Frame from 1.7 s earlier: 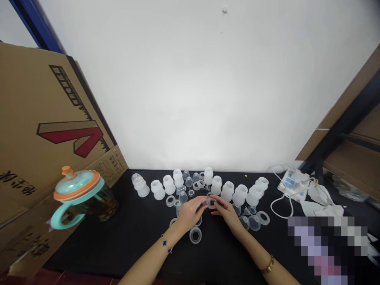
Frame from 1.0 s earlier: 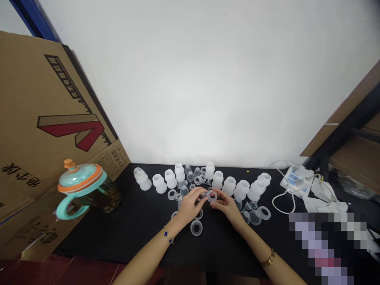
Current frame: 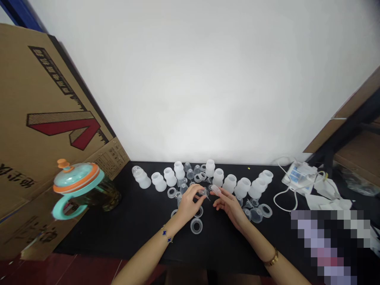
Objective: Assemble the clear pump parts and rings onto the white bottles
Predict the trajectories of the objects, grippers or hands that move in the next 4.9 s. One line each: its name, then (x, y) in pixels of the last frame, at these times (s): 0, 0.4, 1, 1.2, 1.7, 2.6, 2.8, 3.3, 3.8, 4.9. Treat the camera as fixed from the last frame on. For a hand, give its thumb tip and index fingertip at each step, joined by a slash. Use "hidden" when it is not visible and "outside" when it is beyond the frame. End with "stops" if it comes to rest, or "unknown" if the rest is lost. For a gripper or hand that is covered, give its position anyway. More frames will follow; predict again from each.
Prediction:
translucent screw ring: (216, 191) (214, 195) (211, 197) (211, 196) (211, 198) (208, 198) (208, 199) (210, 200) (210, 201) (209, 198)
clear silicone nipple: (202, 192) (204, 193) (209, 196) stops
left hand: (204, 195)/(206, 190) (207, 197)/(206, 190) (211, 205)/(209, 193) (208, 201)/(207, 188) (209, 199)/(209, 190) (210, 201)/(208, 191) (210, 202)/(208, 193) (213, 208)/(211, 195) (213, 209)/(211, 196) (211, 202)/(208, 193)
right hand: (218, 192)/(213, 188) (213, 201)/(214, 189) (211, 203)/(212, 191) (211, 203)/(212, 191) (210, 205)/(211, 191) (215, 200)/(213, 199) (215, 200)/(212, 199) (214, 198)/(215, 199) stops

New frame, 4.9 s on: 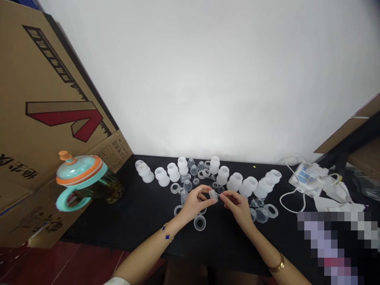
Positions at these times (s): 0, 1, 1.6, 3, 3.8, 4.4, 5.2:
left hand: (216, 200)/(212, 191) (219, 207)/(218, 194) (219, 205)/(217, 193) (215, 195)/(215, 202) (213, 193)/(216, 195) (214, 195)/(210, 200) (215, 197)/(212, 204)

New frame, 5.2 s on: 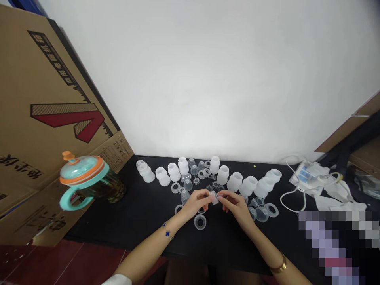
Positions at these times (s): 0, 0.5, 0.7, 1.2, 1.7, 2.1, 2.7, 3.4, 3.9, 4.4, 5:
left hand: (215, 197)/(212, 203) (215, 197)/(211, 203) (215, 197)/(211, 203) (216, 197)/(211, 204) (216, 198)/(212, 206) (217, 199)/(213, 206) (216, 200)/(213, 206) (211, 191)/(212, 203) (216, 199)/(213, 200) (215, 198)/(213, 194) (214, 197)/(212, 194)

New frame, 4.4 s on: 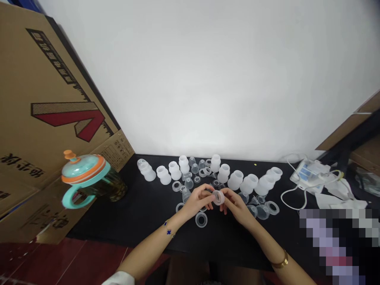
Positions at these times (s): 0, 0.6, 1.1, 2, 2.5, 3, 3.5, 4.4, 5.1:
left hand: (216, 196)/(214, 192) (215, 195)/(213, 192) (213, 193)/(209, 191) (217, 202)/(217, 194) (214, 202)/(218, 195) stops
right hand: (221, 196)/(219, 198) (223, 192)/(218, 192) (217, 198)/(214, 193) (216, 200)/(216, 194) (216, 200)/(216, 195) (216, 202)/(215, 196) stops

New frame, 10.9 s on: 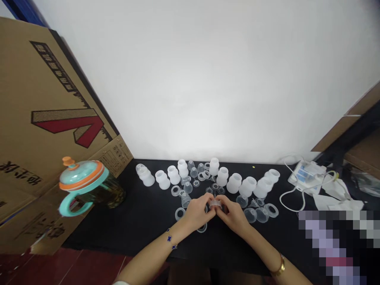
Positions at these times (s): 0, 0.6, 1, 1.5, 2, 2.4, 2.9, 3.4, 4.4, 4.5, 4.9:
left hand: (211, 208)/(214, 203) (211, 208)/(214, 203) (210, 208)/(214, 203) (210, 207)/(214, 202) (211, 204)/(215, 198) (212, 204)/(213, 197) (211, 205)/(212, 197) (210, 204)/(213, 201) (212, 205)/(212, 210) (211, 205)/(210, 210) (211, 205)/(208, 211)
right hand: (216, 207)/(214, 202) (216, 206)/(214, 202) (216, 206)/(214, 201) (215, 206)/(214, 201) (217, 205)/(214, 197) (217, 207)/(213, 197) (218, 207)/(212, 196) (218, 206)/(215, 195) (217, 204)/(217, 209) (217, 204)/(218, 210) (216, 204)/(221, 212)

